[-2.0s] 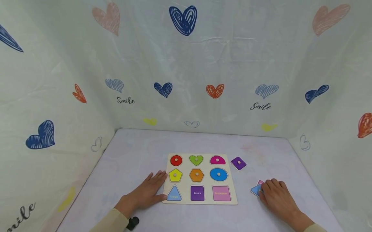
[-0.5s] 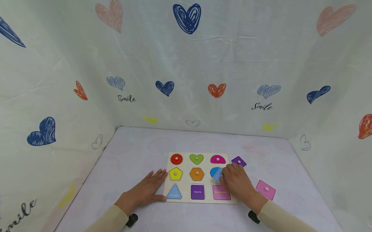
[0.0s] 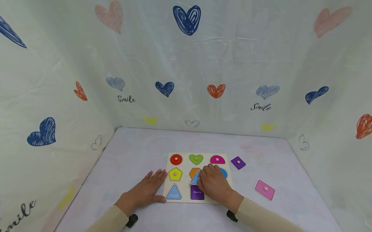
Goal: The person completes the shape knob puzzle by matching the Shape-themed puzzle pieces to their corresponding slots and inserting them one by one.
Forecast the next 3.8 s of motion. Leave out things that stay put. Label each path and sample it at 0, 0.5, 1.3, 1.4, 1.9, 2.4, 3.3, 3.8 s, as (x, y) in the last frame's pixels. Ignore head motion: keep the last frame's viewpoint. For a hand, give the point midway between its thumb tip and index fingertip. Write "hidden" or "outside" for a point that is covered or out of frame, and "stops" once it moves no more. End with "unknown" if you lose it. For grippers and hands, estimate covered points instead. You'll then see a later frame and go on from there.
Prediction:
light blue triangle puzzle piece: (199, 178) (183, 186) (173, 192) stops
right hand: (199, 181) (182, 187) (173, 190) (172, 191) (171, 192) (171, 193) (192, 178) (232, 162)

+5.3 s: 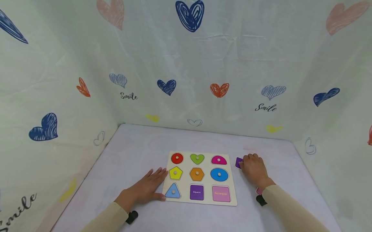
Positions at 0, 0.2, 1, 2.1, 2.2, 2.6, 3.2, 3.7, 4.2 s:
purple square puzzle piece: (242, 164) (242, 164) (241, 163) (213, 175) (210, 177) (202, 185) (199, 190) stops
right hand: (243, 165) (243, 165) (244, 165) (215, 177) (212, 179) (204, 186) (199, 189) stops

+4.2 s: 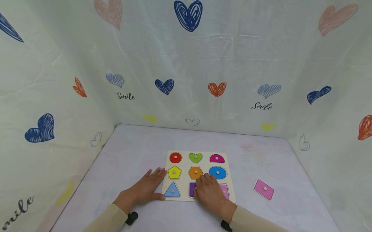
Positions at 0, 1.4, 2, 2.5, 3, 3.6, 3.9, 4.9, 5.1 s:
right hand: (196, 190) (196, 190) (196, 189) (206, 179) (228, 178) (262, 187) (269, 189) (264, 189) (261, 188)

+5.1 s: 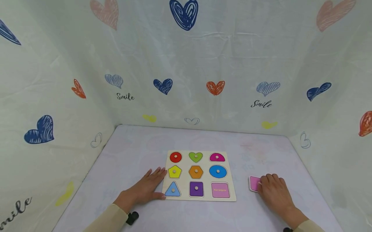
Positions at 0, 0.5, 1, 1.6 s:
pink rectangle puzzle piece: (259, 184) (245, 183) (229, 186) (221, 189)
right hand: (261, 186) (248, 184) (231, 188) (222, 190)

